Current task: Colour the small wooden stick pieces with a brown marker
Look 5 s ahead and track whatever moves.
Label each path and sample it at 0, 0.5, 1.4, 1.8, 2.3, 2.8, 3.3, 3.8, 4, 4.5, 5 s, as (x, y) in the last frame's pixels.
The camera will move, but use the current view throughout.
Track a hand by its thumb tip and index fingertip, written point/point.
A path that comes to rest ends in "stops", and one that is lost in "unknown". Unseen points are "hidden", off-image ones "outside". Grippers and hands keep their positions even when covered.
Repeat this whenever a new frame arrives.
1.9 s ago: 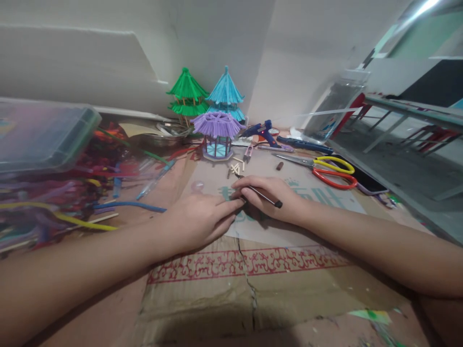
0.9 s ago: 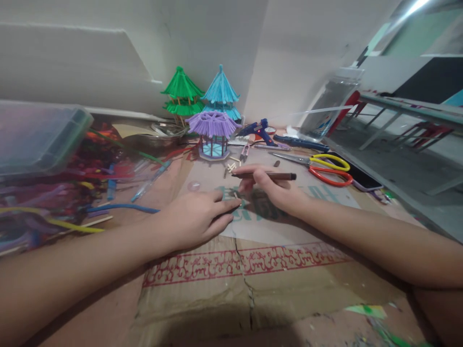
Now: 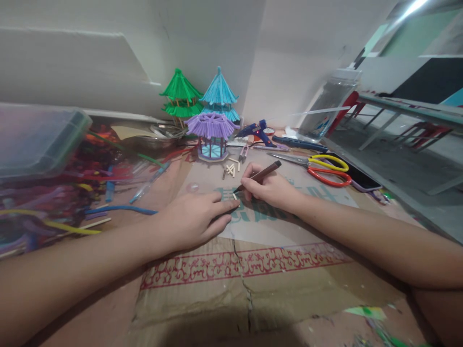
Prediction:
left hand: (227, 216)/(238, 205) (227, 216)/(237, 205) (227, 214)/(233, 192) (238, 209)/(230, 194) (236, 204)/(230, 193) (237, 202)/(230, 193) (234, 202)/(232, 189) (234, 202)/(232, 190) (234, 201)/(231, 190) (236, 202)/(228, 196) (225, 192)/(232, 195)

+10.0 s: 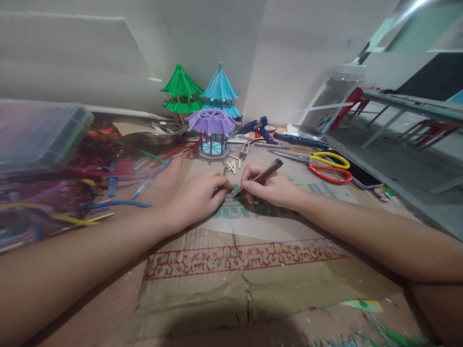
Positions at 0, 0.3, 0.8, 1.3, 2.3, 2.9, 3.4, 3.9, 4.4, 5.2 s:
left hand: (225, 191)/(230, 192) (225, 191)/(230, 193) (223, 190)/(228, 191) (223, 190)/(229, 192) (223, 190)/(229, 192) (225, 191)/(229, 191) (232, 198)/(228, 191) stops

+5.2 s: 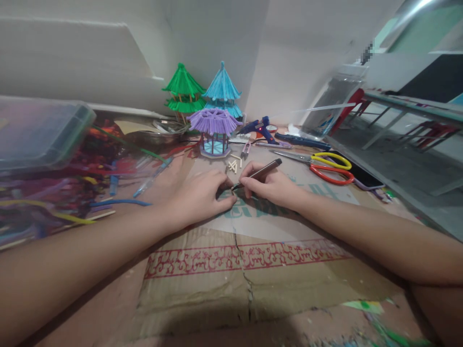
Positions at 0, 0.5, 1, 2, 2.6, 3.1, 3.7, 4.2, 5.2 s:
left hand: (233, 198)/(229, 191) (235, 199)/(230, 199) (235, 201)/(229, 205) (234, 204)/(228, 207) (234, 203)/(227, 207) (234, 203)/(226, 206) (234, 202)/(227, 201) (235, 199)/(227, 190) (232, 200)/(227, 201)

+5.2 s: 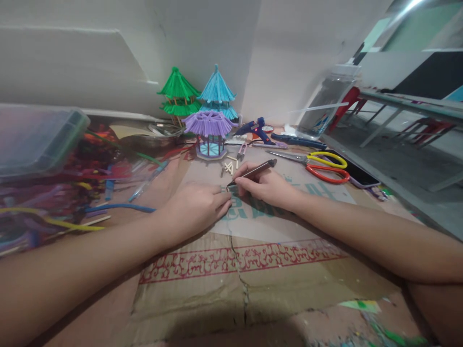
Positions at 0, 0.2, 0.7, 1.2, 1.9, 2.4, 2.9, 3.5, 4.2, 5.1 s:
left hand: (228, 202)/(223, 203) (228, 202)/(221, 204) (228, 202)/(221, 204) (228, 202)/(221, 205) (229, 199)/(228, 185) (229, 199)/(229, 185) (229, 199)/(229, 186) (229, 190)/(230, 185) (226, 190)/(226, 194) (226, 190)/(224, 194)

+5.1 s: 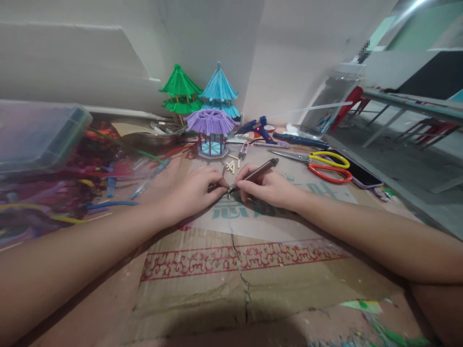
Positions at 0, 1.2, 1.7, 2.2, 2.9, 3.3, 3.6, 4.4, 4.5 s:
left hand: (227, 188)/(226, 192) (226, 188)/(226, 192) (225, 189)/(225, 192) (225, 189)/(225, 192) (225, 189)/(224, 192) (225, 189)/(224, 192) (225, 189)/(224, 192) (229, 198)/(225, 191) (229, 197)/(224, 190)

